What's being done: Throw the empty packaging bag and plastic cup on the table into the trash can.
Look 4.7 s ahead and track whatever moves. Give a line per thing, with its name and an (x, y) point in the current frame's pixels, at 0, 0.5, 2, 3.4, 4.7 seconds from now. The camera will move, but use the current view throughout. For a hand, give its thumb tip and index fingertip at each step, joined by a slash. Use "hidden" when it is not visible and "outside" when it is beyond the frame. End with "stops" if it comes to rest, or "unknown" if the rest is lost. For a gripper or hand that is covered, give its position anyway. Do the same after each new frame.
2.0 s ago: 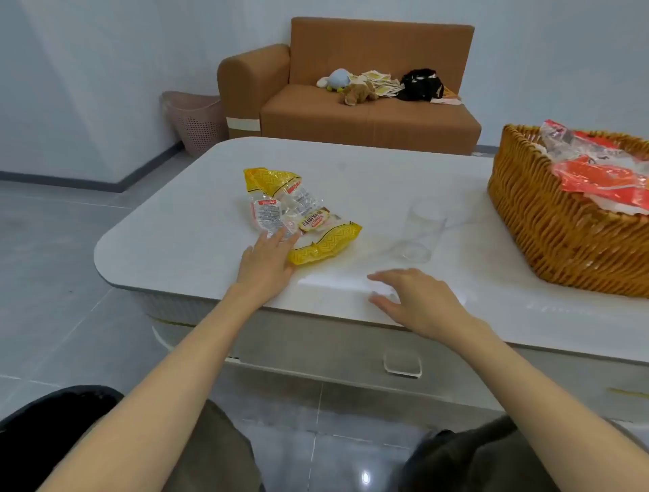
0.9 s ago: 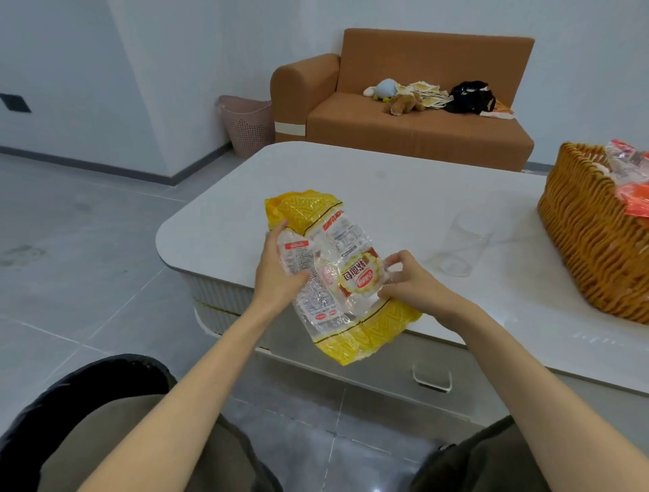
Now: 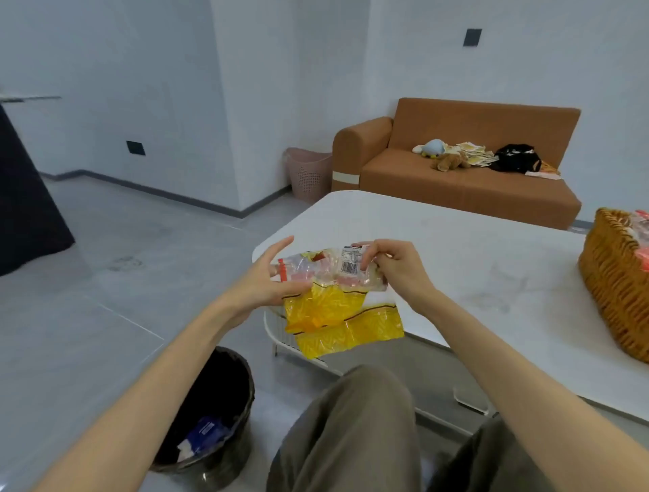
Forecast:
yellow and clear packaging bag: (335, 296) (250, 364) (210, 419) hidden hidden
clear plastic cup: (502, 287) (502, 287) (502, 287) (502, 287) (556, 247)
orange-red and clear packaging bag: (640, 238) (640, 238) (640, 238) (640, 238) outside
left hand: (314, 278)/(299, 239) (239, 353)/(232, 326) (213, 397)/(200, 372) (472, 275)/(471, 250) (574, 266)/(545, 228)
right hand: (387, 264)/(364, 268) (269, 339)/(263, 326) (256, 380)/(244, 363) (503, 281)/(506, 255) outside

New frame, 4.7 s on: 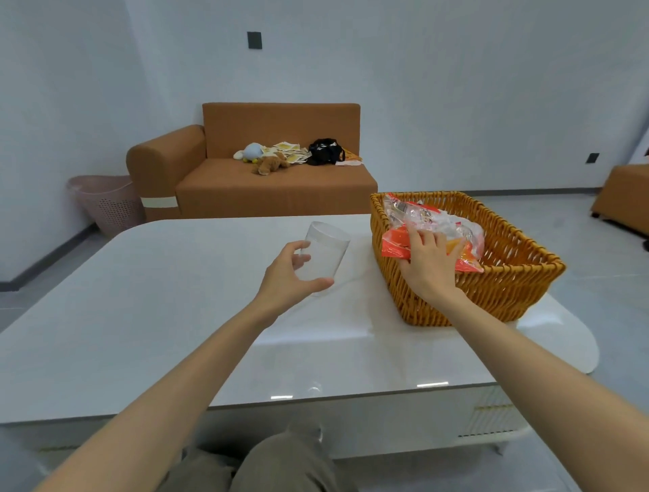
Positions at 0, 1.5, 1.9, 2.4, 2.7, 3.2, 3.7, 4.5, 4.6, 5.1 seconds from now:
clear plastic cup: (322, 257) outside outside outside hidden hidden hidden hidden hidden hidden
orange-red and clear packaging bag: (431, 233) outside outside outside outside outside outside outside outside outside
left hand: (333, 277)/(307, 241) outside outside outside outside outside outside outside outside outside
right hand: (400, 253)/(410, 223) outside outside outside outside outside outside outside outside outside

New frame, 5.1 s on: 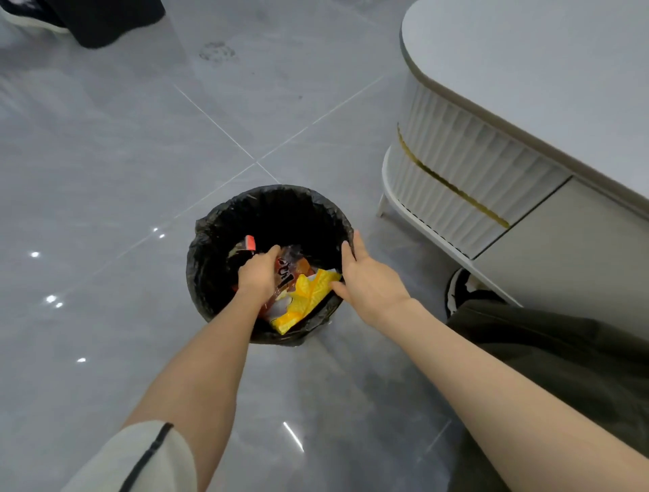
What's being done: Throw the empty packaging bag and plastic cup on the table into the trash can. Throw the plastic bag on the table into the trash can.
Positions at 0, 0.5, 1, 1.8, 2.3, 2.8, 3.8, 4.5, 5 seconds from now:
orange-red and clear packaging bag: (287, 272) (267, 288) stops
left hand: (261, 273)/(275, 247) (283, 249)/(284, 221) (450, 171)/(465, 101) unknown
right hand: (334, 276)/(345, 233) (348, 264)/(349, 225) outside unknown

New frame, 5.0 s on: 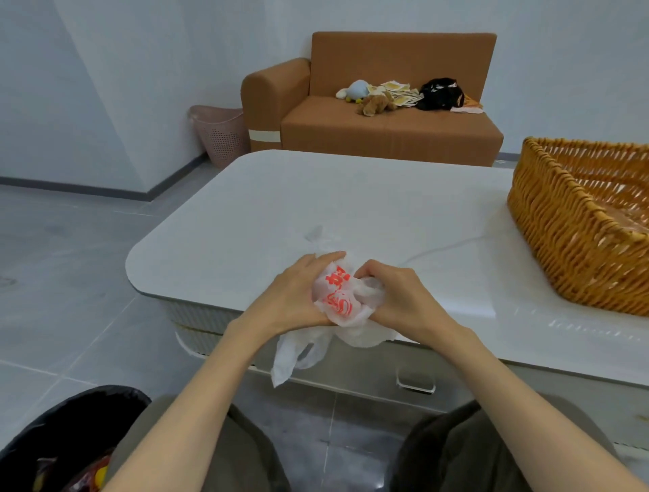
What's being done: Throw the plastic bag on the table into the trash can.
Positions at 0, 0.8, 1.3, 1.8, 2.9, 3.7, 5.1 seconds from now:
white plastic bag with red print: (338, 301) outside outside (74, 475) (110, 474) outside hidden
left hand: (352, 311)/(348, 249) (2, 349)/outside (27, 461)/(15, 441) outside/(67, 455) (144, 467)/(106, 438) (141, 385)/(131, 339) (340, 351)/(348, 311)
right hand: (353, 303)/(354, 285) (69, 337)/(32, 307) (65, 437)/(40, 424) (129, 439)/(104, 425) (141, 442)/(137, 398) (199, 344)/(187, 315) (429, 360)/(416, 352)

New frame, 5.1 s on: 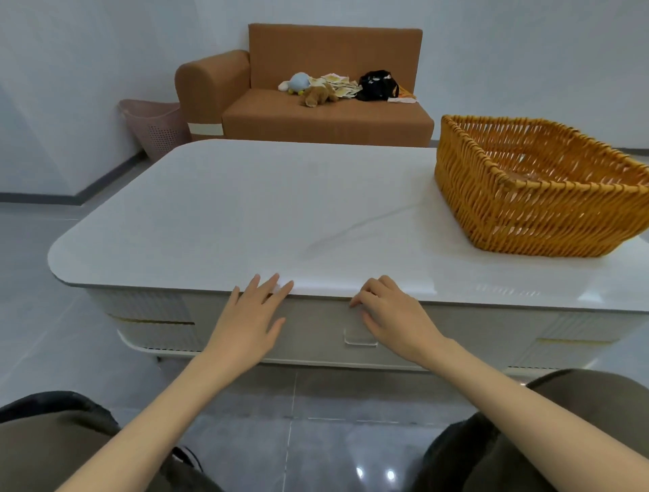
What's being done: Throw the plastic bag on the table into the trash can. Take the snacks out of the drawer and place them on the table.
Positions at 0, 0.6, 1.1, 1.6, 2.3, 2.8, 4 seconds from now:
white drawer with metal handle: (360, 334) (360, 341) (365, 396) (364, 431) stops
red snack packet: hidden hidden hidden hidden (306, 374) (293, 318) (269, 207)
pale yellow and orange jelly cups: hidden hidden hidden hidden (349, 335) (351, 341) (343, 218)
green and yellow snack packet: hidden hidden (313, 336) (313, 336) (313, 336) (313, 336) (294, 334)
left hand: (284, 312)/(289, 275) (297, 330)/(299, 286) (322, 337)/(298, 356) (321, 364)/(312, 364) (299, 372)/(317, 361) (291, 303)/(305, 297) (266, 349)/(272, 319)
right hand: (366, 310)/(354, 304) (377, 381)/(358, 340) (360, 366)/(353, 345) (358, 364)/(353, 359) (347, 365)/(332, 341) (351, 354)/(331, 324) (318, 330)/(317, 317)

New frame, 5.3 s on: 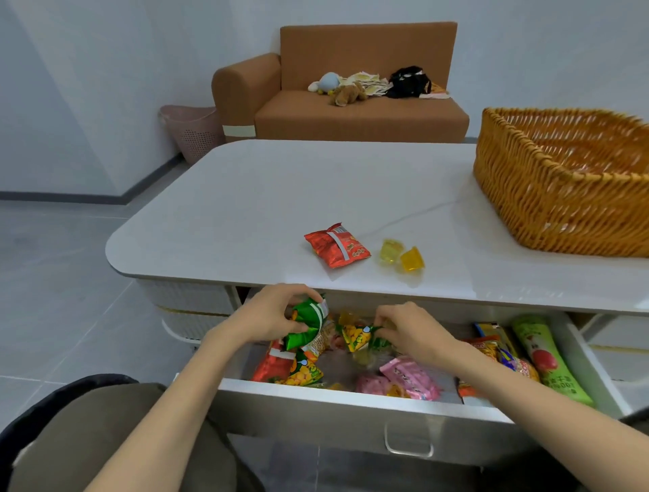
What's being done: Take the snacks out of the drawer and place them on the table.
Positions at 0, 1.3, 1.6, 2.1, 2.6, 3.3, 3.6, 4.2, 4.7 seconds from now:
green snack packet: (307, 322) (273, 235) (277, 219) stops
red snack packet with barcode: (276, 361) (309, 246) (310, 243) (314, 230) stops
green and yellow snack packet: (363, 338) (348, 216) stops
pink jelly cup: hidden (340, 339) (340, 339) (340, 339) (340, 339) (346, 347) (341, 342) (320, 260) (329, 247)
pair of yellow-green jelly cups: hidden (392, 339) (392, 339) (392, 339) (392, 339) (382, 343) (386, 347) (389, 265) (374, 247)
left hand: (308, 327)/(323, 299) (324, 257)/(315, 221) (320, 265)/(322, 243) (323, 245)/(322, 224) (355, 306)/(358, 300) (342, 357)/(355, 320) (345, 357)/(345, 331) (336, 272)/(334, 243) (336, 252)/(335, 231)
right hand: (376, 327)/(376, 327) (383, 258)/(389, 227) (359, 260)/(361, 234) (359, 250)/(353, 231) (401, 313)/(394, 309) (392, 349)/(369, 328) (391, 351)/(376, 334) (383, 270)/(375, 250) (381, 246)/(367, 225)

